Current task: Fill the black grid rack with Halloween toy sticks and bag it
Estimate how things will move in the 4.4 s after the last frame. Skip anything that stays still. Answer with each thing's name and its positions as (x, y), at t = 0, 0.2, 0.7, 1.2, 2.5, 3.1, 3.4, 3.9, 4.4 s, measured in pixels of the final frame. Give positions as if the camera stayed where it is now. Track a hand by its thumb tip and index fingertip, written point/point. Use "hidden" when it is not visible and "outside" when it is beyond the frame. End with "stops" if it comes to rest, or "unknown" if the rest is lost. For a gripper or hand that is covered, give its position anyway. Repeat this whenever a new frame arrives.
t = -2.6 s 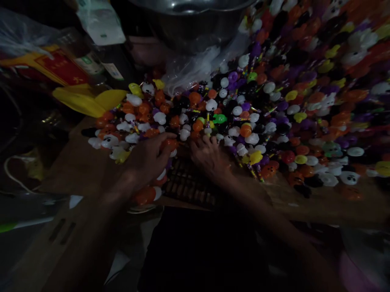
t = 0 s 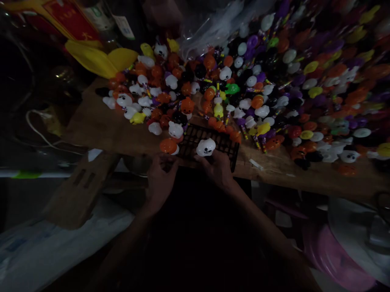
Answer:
white ghost toy stick: (206, 148) (200, 145) (195, 149) (182, 154) (180, 153) (180, 153) (180, 153) (180, 153) hidden
orange pumpkin toy stick: hidden hidden hidden (219, 123) (213, 102) (204, 108) (205, 130) (186, 138) (192, 137)
left hand: (176, 161)/(171, 157) (177, 158)/(173, 160) (175, 159)/(174, 160) (196, 158)/(201, 150) (182, 96)/(178, 80) (210, 96)/(200, 77) (183, 121)/(186, 110) (183, 122)/(185, 116) (197, 140)/(195, 134)
right hand: (193, 156)/(195, 155) (188, 153)/(190, 154) (189, 157)/(191, 158) (183, 163)/(183, 160) (228, 101)/(224, 101) (210, 126)/(209, 125) (196, 141)/(195, 142) (183, 148)/(185, 148) (211, 131)/(209, 132)

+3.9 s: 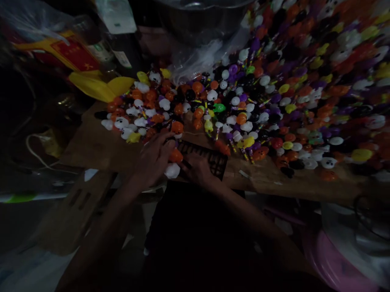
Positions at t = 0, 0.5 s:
left hand: (172, 144)/(175, 136) (187, 157)/(186, 151)
right hand: (175, 164)/(178, 163) (201, 146)/(199, 147)

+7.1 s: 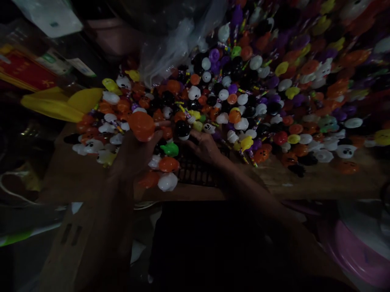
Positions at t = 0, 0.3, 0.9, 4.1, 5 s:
black toy stick: (182, 130) (184, 128) (181, 133) (177, 137) (177, 137)
orange pumpkin toy stick: (141, 126) (145, 123) (161, 118) hidden (190, 220)
white and purple skull toy stick: hidden hidden hidden (222, 119) (198, 181)
left hand: (164, 130)/(170, 125) (164, 130)/(169, 126) (176, 126)/(177, 128) unknown
right hand: (183, 142)/(179, 141) (183, 141)/(180, 138) (181, 145)/(178, 143) (224, 146)/(220, 144) (208, 200)/(202, 194)

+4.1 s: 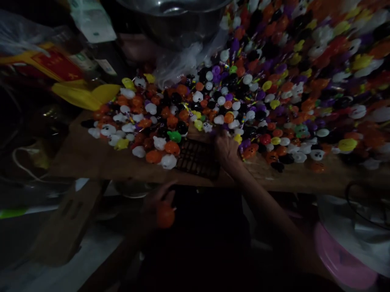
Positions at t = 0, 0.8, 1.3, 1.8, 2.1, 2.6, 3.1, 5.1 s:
orange pumpkin toy stick: hidden (185, 196) (190, 185) (187, 223) (187, 221) (178, 224) (170, 210) hidden
white and purple skull toy stick: (219, 120) (195, 165) (203, 166) (183, 203) (185, 203) (174, 203) (167, 189) (180, 159)
yellow toy stick: hidden hidden hidden (215, 160) (189, 162) (186, 162) (182, 165) (175, 166)
right hand: (218, 143)/(215, 142) (202, 179)/(197, 175) (246, 133)/(238, 132) (211, 158)/(209, 155) (184, 168)/(186, 168) (182, 170)/(185, 168) (180, 172)/(183, 172) (181, 162)/(175, 157)

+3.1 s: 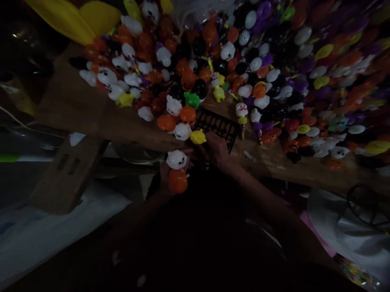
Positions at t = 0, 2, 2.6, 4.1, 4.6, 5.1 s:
orange pumpkin toy stick: (178, 181) hidden (228, 115) (226, 113) (213, 106) (216, 111)
white and purple skull toy stick: (177, 160) (194, 130) hidden (197, 131) stops
right hand: (194, 144)/(195, 144) (196, 134)/(189, 127) (210, 125)/(215, 108) (218, 132)/(212, 129) (204, 127)/(198, 122) (203, 128)/(198, 125)

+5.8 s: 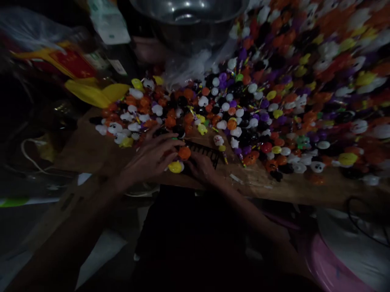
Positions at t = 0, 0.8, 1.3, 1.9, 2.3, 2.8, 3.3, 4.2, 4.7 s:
white and yellow red-faced toy stick: (218, 140) (218, 140) (218, 140) (191, 144) (192, 135) (189, 133) (193, 149) (198, 146) (213, 142)
left hand: (176, 151)/(182, 146) (191, 153)/(194, 149) (186, 151)/(186, 152) (182, 151)/(181, 150) (182, 154)/(179, 154) (179, 154)/(184, 148) (178, 154)/(184, 144) (181, 154)/(183, 147) (183, 154)/(182, 152)
right hand: (184, 160)/(181, 158) (184, 161)/(180, 158) (217, 153)/(217, 151) (208, 152)/(205, 151) (205, 151)/(204, 148) (191, 148)/(188, 146) (212, 152)/(203, 150) (214, 150)/(208, 148) (232, 156)/(231, 155)

